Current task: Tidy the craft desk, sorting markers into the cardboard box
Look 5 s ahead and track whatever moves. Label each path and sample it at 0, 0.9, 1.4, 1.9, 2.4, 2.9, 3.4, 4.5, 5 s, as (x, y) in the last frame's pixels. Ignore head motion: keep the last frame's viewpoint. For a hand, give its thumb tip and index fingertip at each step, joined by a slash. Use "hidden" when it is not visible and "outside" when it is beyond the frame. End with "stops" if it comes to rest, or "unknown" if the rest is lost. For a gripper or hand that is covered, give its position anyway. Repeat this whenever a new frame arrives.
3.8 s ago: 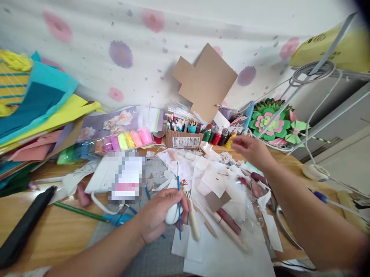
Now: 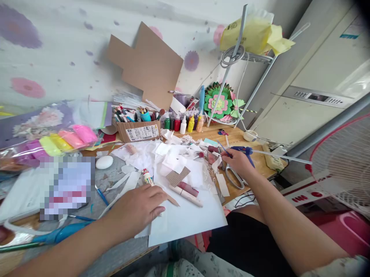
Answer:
thin blue paintbrush: hidden hidden hidden hidden hidden hidden (159, 96) (170, 168) (167, 173)
makeup brush with red bristles: hidden (192, 156) (198, 166) (155, 172) (158, 173) (157, 175) (145, 169) (151, 168) (161, 173)
cream multicolor pen: (149, 185) (139, 178) stops
right hand: (223, 157)/(221, 157) (199, 159)/(194, 159) (202, 168)/(198, 164) (223, 153)/(221, 154) (217, 154)/(218, 153) (216, 140)/(216, 142) (157, 107)/(158, 104) (177, 157)/(168, 151) (173, 153)/(174, 150)

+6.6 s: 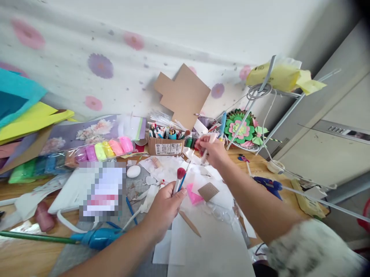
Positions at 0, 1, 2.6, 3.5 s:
thin blue paintbrush: (183, 180) (180, 179) hidden (229, 209)
makeup brush with red bristles: (178, 182) (181, 183) (207, 187) hidden
clear bag of colorful clay packets: (80, 155) (80, 155) (80, 155) (116, 140)
left hand: (187, 188)/(183, 195) (182, 188)/(181, 196) (155, 172)/(152, 168) (115, 147)/(116, 137)

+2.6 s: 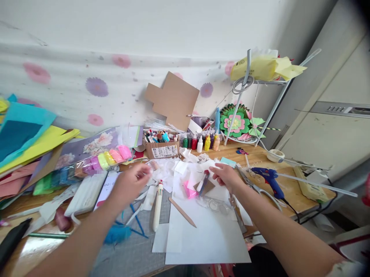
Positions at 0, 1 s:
clear bag of colorful clay packets: (87, 166) (114, 149)
left hand: (149, 172)/(148, 170) (112, 154)/(112, 146)
right hand: (209, 168)/(211, 167) (189, 174)/(189, 161)

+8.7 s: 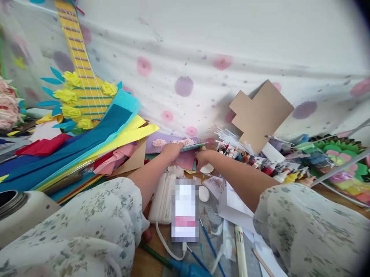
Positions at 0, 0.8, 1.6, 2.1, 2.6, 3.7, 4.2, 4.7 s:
shallow white box with cotton: (236, 206) (236, 206) (236, 206) (236, 206) (236, 206) (236, 206) (236, 206) (244, 205)
stack of white paper cups: hidden (219, 132) (301, 156) (250, 172) (262, 170) (207, 140) hidden hidden
crumpled white tissue: hidden (219, 156) (208, 156) (206, 160) (218, 166) hidden hidden (198, 154)
cardboard box of markers: (234, 156) (234, 156) (234, 156) (228, 158) (232, 163) stops
left hand: (182, 153)/(181, 148) (211, 122)/(215, 130) (221, 148)/(216, 148) (218, 144)/(215, 147) (230, 151)/(221, 152) unknown
right hand: (198, 169)/(196, 159) (218, 136)/(215, 134) (303, 151)/(303, 149) (252, 165)/(248, 167) (261, 164)/(260, 165) (217, 140)/(215, 141) (253, 131)/(246, 129) (285, 230)/(272, 214)

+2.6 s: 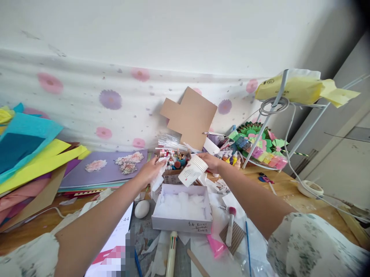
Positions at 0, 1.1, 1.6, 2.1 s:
stack of white paper cups: (193, 170) (148, 152) hidden hidden
crumpled white tissue: (158, 177) hidden hidden (130, 172)
right hand: (191, 165)/(191, 165) (158, 151)/(157, 151) (178, 136)/(174, 135) (205, 224)/(199, 211)

